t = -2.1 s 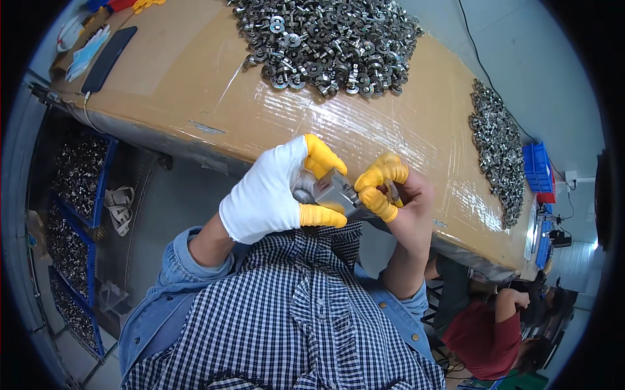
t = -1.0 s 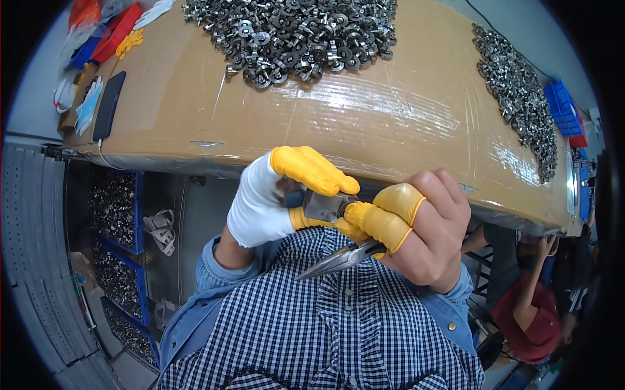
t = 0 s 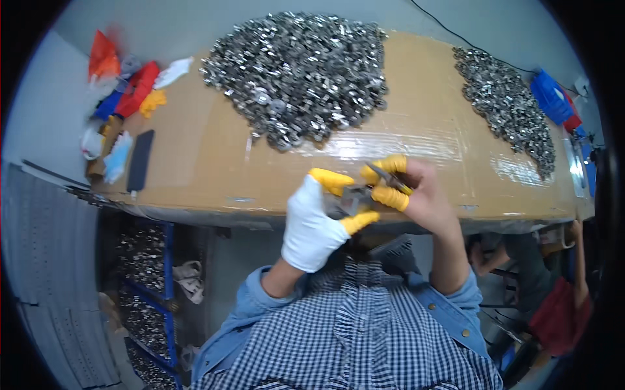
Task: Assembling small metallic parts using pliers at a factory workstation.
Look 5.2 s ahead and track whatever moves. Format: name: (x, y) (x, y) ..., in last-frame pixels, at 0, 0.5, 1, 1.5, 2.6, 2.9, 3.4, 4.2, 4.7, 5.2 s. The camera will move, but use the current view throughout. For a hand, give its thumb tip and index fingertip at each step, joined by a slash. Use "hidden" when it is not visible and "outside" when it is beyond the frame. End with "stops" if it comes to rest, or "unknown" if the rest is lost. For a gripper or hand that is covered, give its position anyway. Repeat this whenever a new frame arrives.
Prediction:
needle-nose pliers with yellow handles: (391, 180) (337, 145) (391, 165) (415, 225) (409, 269) (420, 248) (400, 236) (391, 234) (382, 249) (403, 245)
steel fixture block: (349, 201) (351, 207) (347, 195) (360, 231) (365, 232) (364, 236) (350, 237) (333, 241) (357, 248) (357, 235)
small round metal part: (367, 194) (343, 167) (322, 144) stops
small round metal part: hidden hidden (374, 161) (381, 231) (382, 228) (382, 234) (363, 243) (354, 229) (368, 236) (372, 230)
left hand: (372, 216)/(345, 185) (353, 232)/(357, 201) (352, 218)/(348, 177) (368, 253)/(353, 211) (373, 259)/(357, 210) (372, 263)/(360, 212) (356, 247)/(356, 206) (362, 237)/(359, 214) (368, 239)/(362, 196) (369, 259)/(357, 198)
right hand: (379, 191)/(379, 179) (346, 154)/(339, 132) (377, 177)/(381, 158) (385, 241)/(386, 225) (402, 270)/(400, 224) (405, 249)/(418, 221) (420, 228)/(424, 221) (404, 228)/(416, 228) (381, 247)/(378, 221) (383, 250)/(380, 221)

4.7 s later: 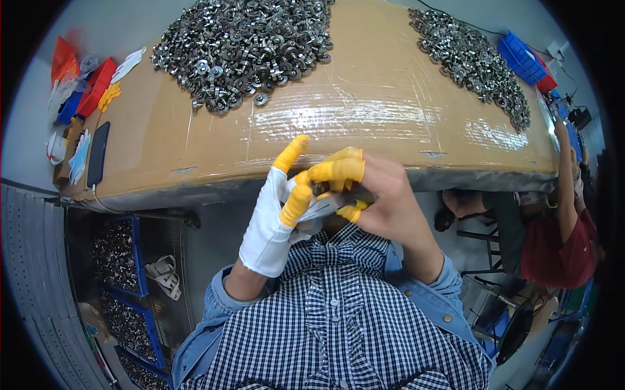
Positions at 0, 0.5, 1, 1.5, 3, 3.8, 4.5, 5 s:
needle-nose pliers with yellow handles: (337, 201) (361, 193) (370, 214) (351, 219) (341, 243) (345, 184) (369, 168) (355, 213)
steel fixture block: (307, 203) (305, 188) (306, 193) (305, 193) (312, 207) (278, 192) (284, 193) (315, 188)
small round metal part: (318, 187) (322, 180) (326, 186) (321, 191) (330, 207) (293, 183) (301, 188) (332, 182)
left hand: (315, 187)/(308, 146) (322, 213)/(302, 148) (325, 221)/(305, 170) (323, 222)/(300, 174) (322, 230)/(305, 181) (309, 202)/(292, 164) (322, 212)/(310, 173) (325, 216)/(310, 149)
right hand: (336, 200)/(325, 166) (339, 203)/(327, 167) (359, 216)/(334, 177) (356, 220)/(332, 190) (343, 221)/(342, 203) (360, 191)/(373, 178) (373, 174)/(383, 147) (352, 219)/(341, 176)

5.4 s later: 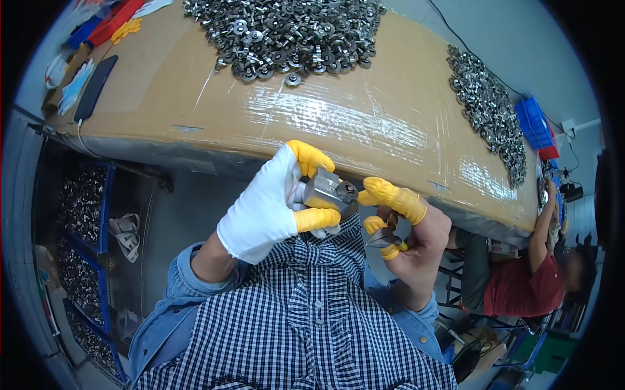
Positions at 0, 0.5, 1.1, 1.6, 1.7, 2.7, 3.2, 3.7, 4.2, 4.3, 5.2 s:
needle-nose pliers with yellow handles: (387, 238) (387, 197) (363, 195) (344, 225) (347, 227) (357, 221) (366, 205) (404, 216) (385, 202) (378, 206) (414, 214)
steel fixture block: (326, 191) (327, 201) (304, 184) (292, 218) (288, 222) (318, 198) (323, 190) (330, 192) (332, 200) (328, 199) (333, 197)
small round metal part: (347, 191) (350, 205) (319, 194) (309, 229) (310, 232) (346, 201) (346, 189) (349, 189) (354, 198) stops
left hand: (330, 224)/(328, 163) (331, 234)/(332, 177) (311, 206)/(317, 158) (290, 239)/(309, 202) (291, 242)/(309, 203) (344, 192)/(337, 160) (338, 220)/(336, 153) (336, 226)/(329, 161) (341, 232)/(332, 176) (338, 228)/(328, 175) (338, 226)/(328, 172)
right hand: (364, 229)/(372, 192) (353, 204)/(357, 175) (385, 190)/(393, 183) (366, 212)/(373, 207) (369, 211)/(377, 206) (346, 226)/(349, 190) (354, 210)/(359, 179) (367, 228)/(384, 164) (360, 215)/(373, 172) (353, 217)/(359, 183) (365, 222)/(372, 177)

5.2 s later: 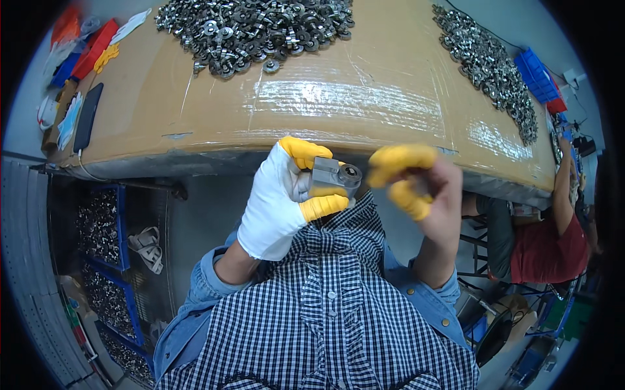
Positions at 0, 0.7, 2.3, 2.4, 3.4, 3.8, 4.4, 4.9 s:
needle-nose pliers with yellow handles: (418, 185) (399, 209) (351, 173) (351, 175) (354, 195) (342, 199) (341, 202) (336, 184)
steel fixture block: (331, 178) (332, 184) (314, 181) (313, 183) (310, 225) (287, 220) (291, 215) (295, 199)
small round metal part: (350, 174) (352, 177) hidden hidden hidden (295, 188) (303, 178) (299, 163)
left hand: (341, 208)/(322, 153) (345, 214)/(326, 157) (331, 212)/(320, 150) (332, 210)/(321, 150) (322, 184)/(333, 184) (312, 199)/(310, 176) (299, 179)/(313, 172) (283, 163)/(299, 151)
right hand: (367, 200)/(365, 151) (371, 214)/(388, 149) (348, 189)/(357, 139) (343, 196)/(348, 146) (334, 211)/(337, 184) (340, 216)/(342, 191) (349, 214)/(354, 201) (357, 195)/(361, 178)

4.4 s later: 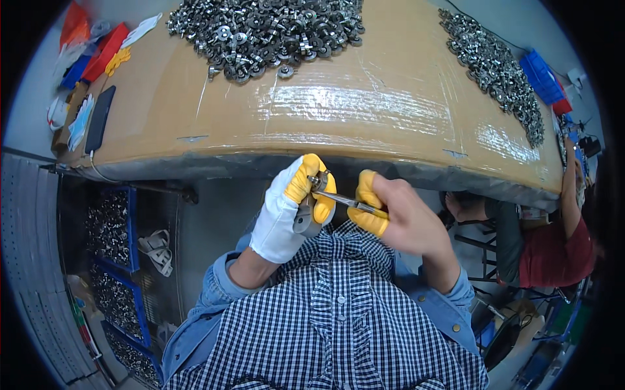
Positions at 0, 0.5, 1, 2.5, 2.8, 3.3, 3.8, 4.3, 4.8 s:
needle-nose pliers with yellow handles: (355, 205) (350, 187) (363, 182) (427, 178) (403, 177) (403, 181) (403, 188) (407, 181) (405, 186)
steel fixture block: (307, 216) (311, 202) (328, 220) (352, 195) (348, 195) stops
small round metal part: (318, 181) (315, 167) (337, 180) (371, 193) (368, 195) (369, 198) stops
left hand: (315, 182)/(328, 175) (300, 165)/(314, 155) (335, 172)/(350, 167) (358, 224)/(346, 169) (356, 226)/(342, 167) (353, 223)/(341, 170) stops
right hand: (363, 217)/(367, 204) (371, 198)/(375, 182) (353, 191)/(357, 166) (381, 192)/(385, 167) (369, 198)/(373, 178) (368, 198)/(377, 182) (369, 198)/(379, 184) stops

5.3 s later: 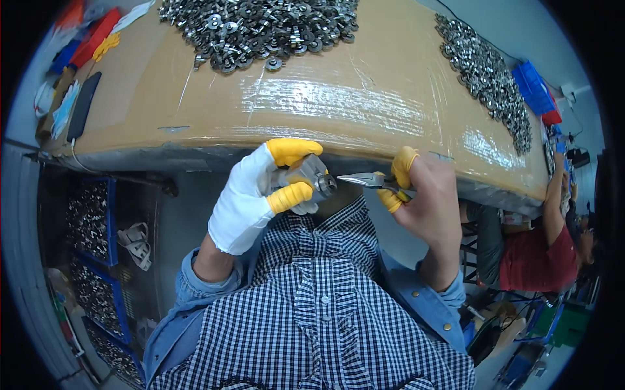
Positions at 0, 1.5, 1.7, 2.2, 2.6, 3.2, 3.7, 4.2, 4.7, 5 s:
needle-nose pliers with yellow handles: (377, 181) (361, 202) (364, 188) (374, 192) (380, 222) (411, 182) (389, 189) (370, 212) (345, 257) (341, 260)
steel fixture block: (307, 178) (312, 203) (323, 197) (325, 184) (330, 186) (333, 192) (334, 196) (322, 205) (325, 213) (325, 216)
small round metal part: (325, 183) (331, 182) (342, 175) (346, 177) (350, 180) (354, 190) (355, 198) (344, 204) (346, 212) (347, 215)
left hand: (317, 196)/(315, 146) (318, 172)/(327, 147) (328, 179)/(330, 144) (338, 209)/(326, 139) (338, 219)/(324, 157) (341, 227)/(326, 168) (341, 229)/(328, 170) (331, 236)/(324, 180) (328, 240)/(323, 191) (325, 241)/(325, 194)
right hand: (388, 187)/(399, 172) (360, 201)/(382, 146) (343, 203)/(348, 155) (350, 203)/(353, 167) (363, 226)/(367, 171) (366, 193)/(371, 161) (356, 203)/(363, 182) (351, 211)/(361, 198) (356, 221)/(364, 224) (358, 224)/(368, 236)

